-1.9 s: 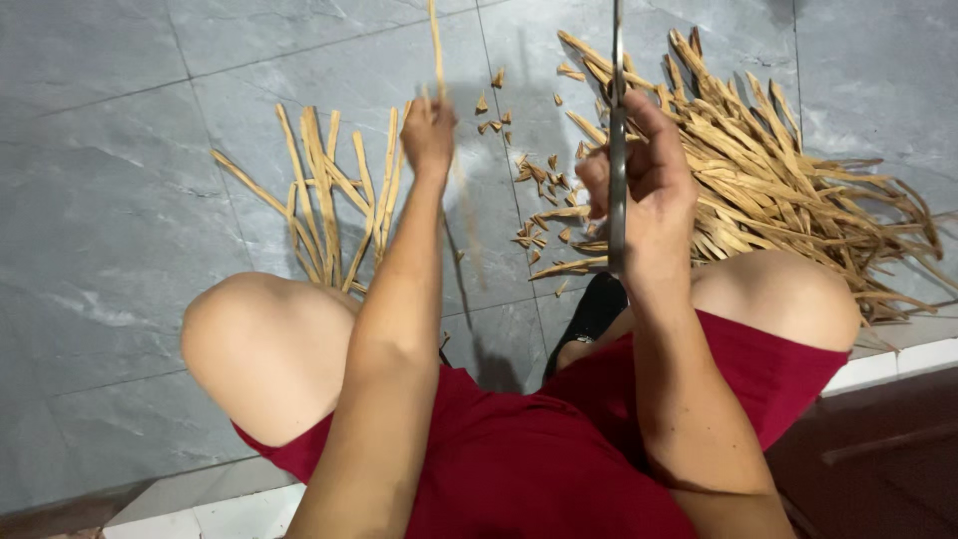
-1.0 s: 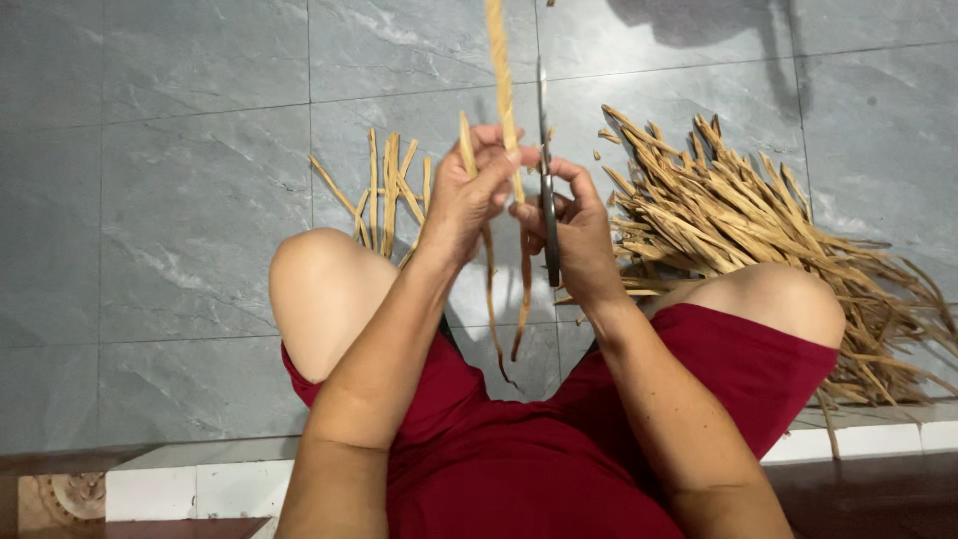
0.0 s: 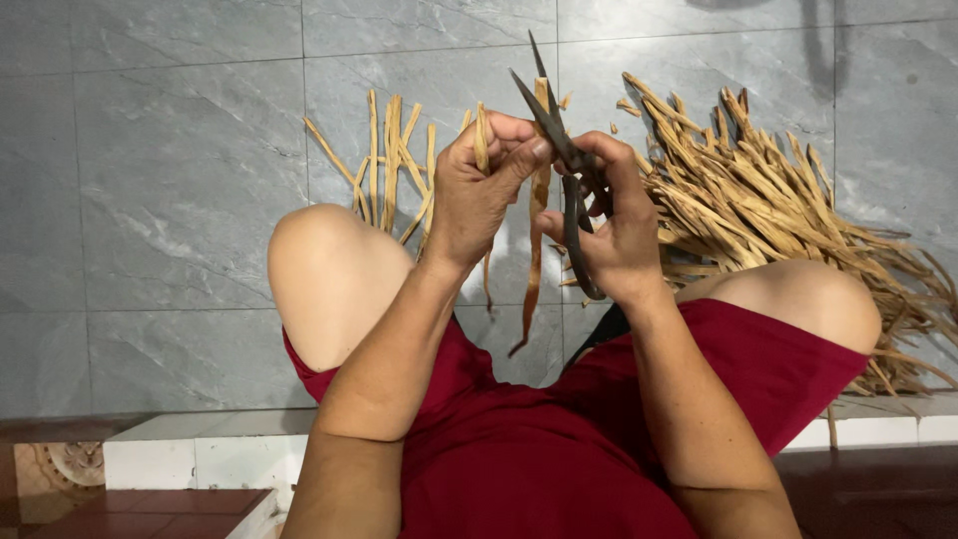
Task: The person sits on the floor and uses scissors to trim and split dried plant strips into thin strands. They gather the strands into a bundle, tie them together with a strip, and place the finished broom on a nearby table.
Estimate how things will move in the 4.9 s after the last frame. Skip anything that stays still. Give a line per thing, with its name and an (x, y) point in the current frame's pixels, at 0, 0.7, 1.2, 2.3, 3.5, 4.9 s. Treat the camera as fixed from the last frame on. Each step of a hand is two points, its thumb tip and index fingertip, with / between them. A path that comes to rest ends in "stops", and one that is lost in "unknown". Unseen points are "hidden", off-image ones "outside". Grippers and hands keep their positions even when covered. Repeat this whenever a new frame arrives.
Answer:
large dark metal scissors: (569, 157) (553, 170) (591, 168) (617, 145) (552, 176) (593, 165)
small bunch of dried plant strips: (516, 187) (501, 199) (456, 157) (472, 158) (504, 181) (502, 184)
left hand: (541, 143)/(540, 142) (524, 141)/(523, 144) (452, 86)/(460, 87) (472, 159)/(457, 152) (522, 150)/(523, 145) (526, 160)/(528, 162)
right hand: (531, 219)/(580, 146) (526, 207)/(556, 155) (558, 166)/(579, 138) (597, 159)/(615, 140) (525, 212)/(548, 167) (550, 183)/(580, 146)

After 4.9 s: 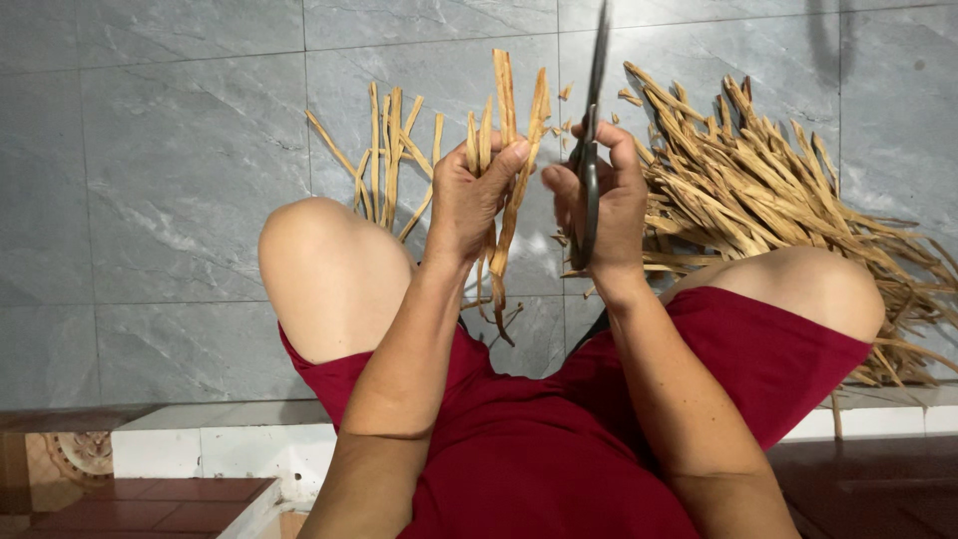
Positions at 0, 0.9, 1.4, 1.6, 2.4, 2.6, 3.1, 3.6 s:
large dark metal scissors: (588, 150) (575, 150) (583, 144) (576, 147) (579, 135) (569, 140) (535, 159) (525, 167)
small bunch of dried plant strips: (498, 172) (512, 172) (532, 166) (520, 165) (508, 178) (496, 177) (481, 181) (474, 181)
left hand: (522, 147)/(525, 150) (529, 146)/(540, 128) (558, 165)/(564, 135) (541, 150)/(548, 140) (535, 150)/(540, 137) (520, 144)/(530, 149) (501, 131)/(505, 140) (487, 131)/(486, 151)
right hand: (546, 169)/(576, 132) (534, 179)/(566, 136) (553, 161)/(575, 129) (547, 165)/(570, 131) (545, 161)/(573, 121) (534, 171)/(567, 126) (502, 201)/(538, 141) (495, 198)/(520, 163)

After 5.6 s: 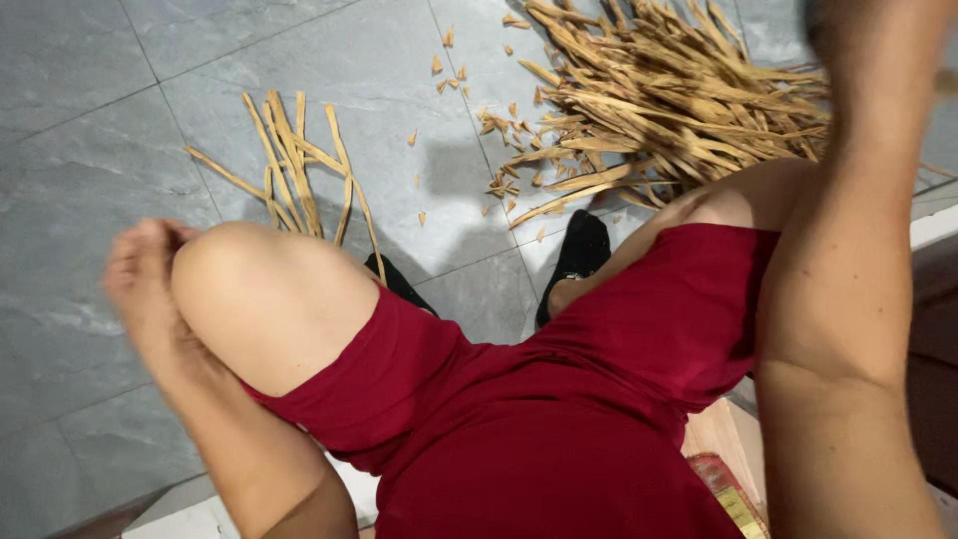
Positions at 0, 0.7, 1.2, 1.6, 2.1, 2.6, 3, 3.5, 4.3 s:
large dark metal scissors: hidden (613, 1) (522, 3) (514, 5) outside outside outside (448, 13) (415, 43)
long bent dried plant strip: hidden hidden hidden (303, 147) (201, 49) (448, 17) (418, 137) (402, 150) (384, 163)
wide dried plant strip: hidden hidden hidden (326, 141) (179, 69) (423, 31) (335, 55) (314, 62) (308, 78)
left hand: (149, 218)/(165, 232) (188, 241)/(238, 244) (327, 163)/(322, 171) (367, 166)/(352, 169) (222, 86)/(237, 73) (452, 50)/(461, 57) (394, 16)/outside (379, 16)/(381, 2) (353, 29)/(358, 38)
right hand: (828, 16)/outside (607, 40)/(619, 5) (546, 40)/outside (549, 39)/outside (492, 34)/outside outside (417, 32)/outside (404, 59)/(413, 9) (377, 113)/(406, 37)

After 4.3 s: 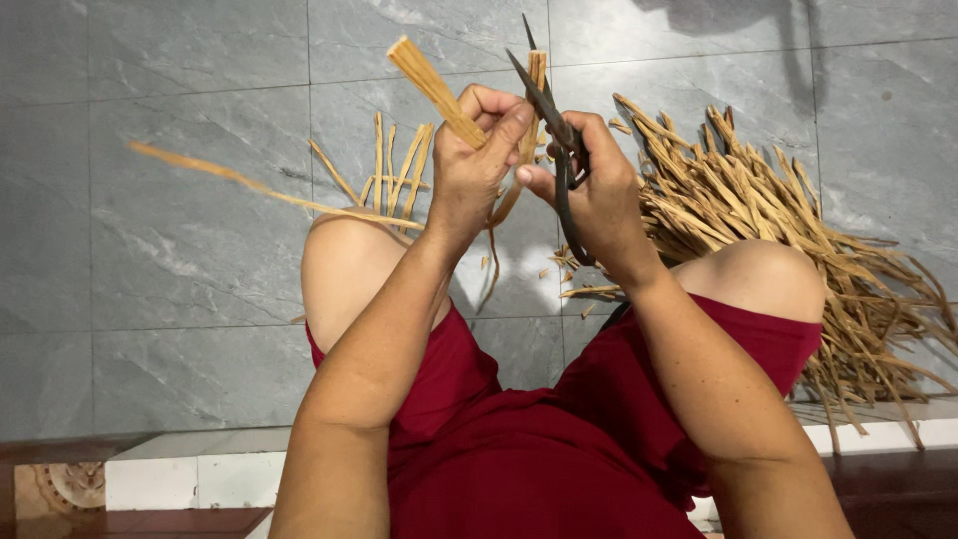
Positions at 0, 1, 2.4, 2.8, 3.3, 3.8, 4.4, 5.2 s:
large dark metal scissors: (560, 135) (550, 138) (597, 119) (681, 83) (598, 123) (588, 134) (550, 143) (545, 145)
long bent dried plant strip: (501, 213) (503, 231) (526, 250) (519, 166) (525, 193) (513, 194) (509, 193) (503, 196)
wide dried plant strip: (472, 135) (468, 135) (550, 155) (574, 171) (550, 193) (531, 198) (525, 207) (518, 207)
left hand: (520, 112)/(519, 119) (515, 115)/(518, 122) (581, 157)/(581, 156) (502, 98)/(513, 97) (545, 125)/(561, 109) (522, 117)/(525, 112) (505, 108)/(508, 107) (503, 109)/(504, 109)
right hand: (513, 176)/(552, 128) (504, 168)/(539, 141) (548, 136)/(569, 108) (613, 103)/(639, 73) (554, 148)/(569, 117) (538, 152)/(564, 113) (499, 183)/(546, 135) (502, 181)/(542, 155)

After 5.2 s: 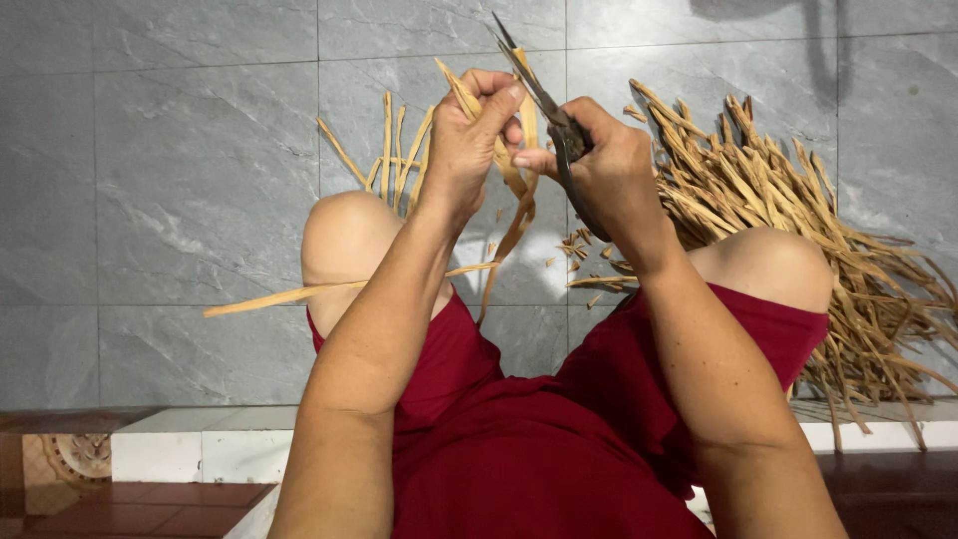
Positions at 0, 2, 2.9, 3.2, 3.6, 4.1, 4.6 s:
large dark metal scissors: (560, 127) hidden (705, 100) (662, 81) (648, 42) (598, 89) (556, 100)
tapered brown dried plant strip: (422, 165) (422, 165) (422, 165) (428, 112) (534, 24) (555, 121) (529, 138)
left hand: (517, 89)/(518, 89) (484, 143)/(473, 98) (425, 192)/(412, 184) (424, 149)/(416, 157) (513, 94)/(516, 80) (539, 81)/(538, 45) (532, 74)/(527, 51)
right hand: (514, 164)/(556, 138) (947, 186)/outside (703, 132)/(704, 86) (662, 118)/(658, 74) (592, 70)/(622, 32) (550, 117)/(568, 85) (525, 135)/(540, 101)

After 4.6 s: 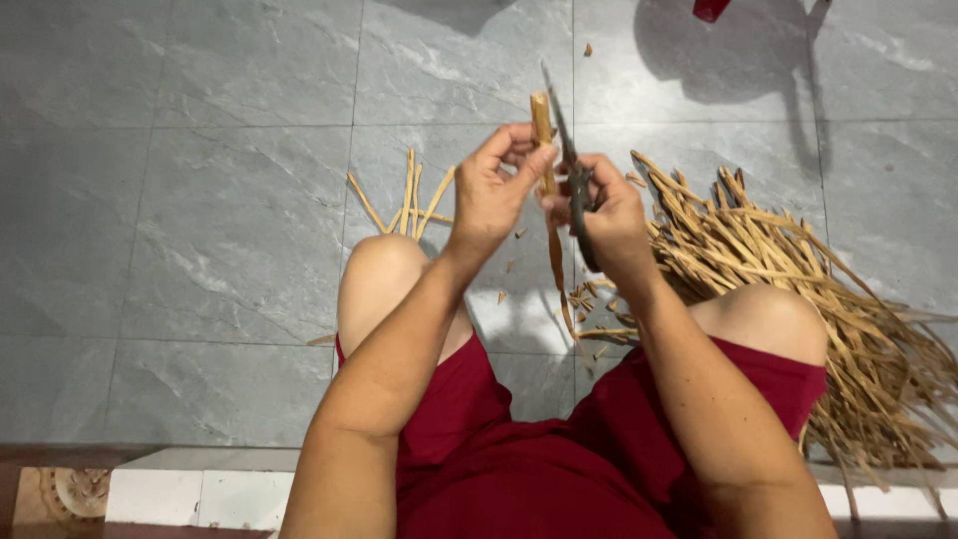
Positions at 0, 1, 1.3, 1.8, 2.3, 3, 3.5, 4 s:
large dark metal scissors: (573, 172) (579, 180) (590, 174) (568, 178) (566, 177) (565, 178) (562, 180) (555, 182)
tapered brown dried plant strip: (551, 202) (554, 196) (546, 194) (551, 206) (550, 221) (553, 231) (550, 236) (542, 242)
left hand: (553, 150)/(549, 132) (553, 162)/(538, 136) (529, 151)/(531, 120) (535, 156)/(539, 152) (529, 149)/(539, 152) (532, 155)/(539, 156) (533, 159)/(537, 160) (526, 160)/(530, 159)
right hand: (546, 200)/(559, 172) (546, 202)/(565, 172) (548, 204)/(575, 161) (527, 225)/(570, 166) (520, 225)/(567, 169) (516, 223)/(564, 170) (518, 220)/(558, 177) (514, 210)/(544, 181)

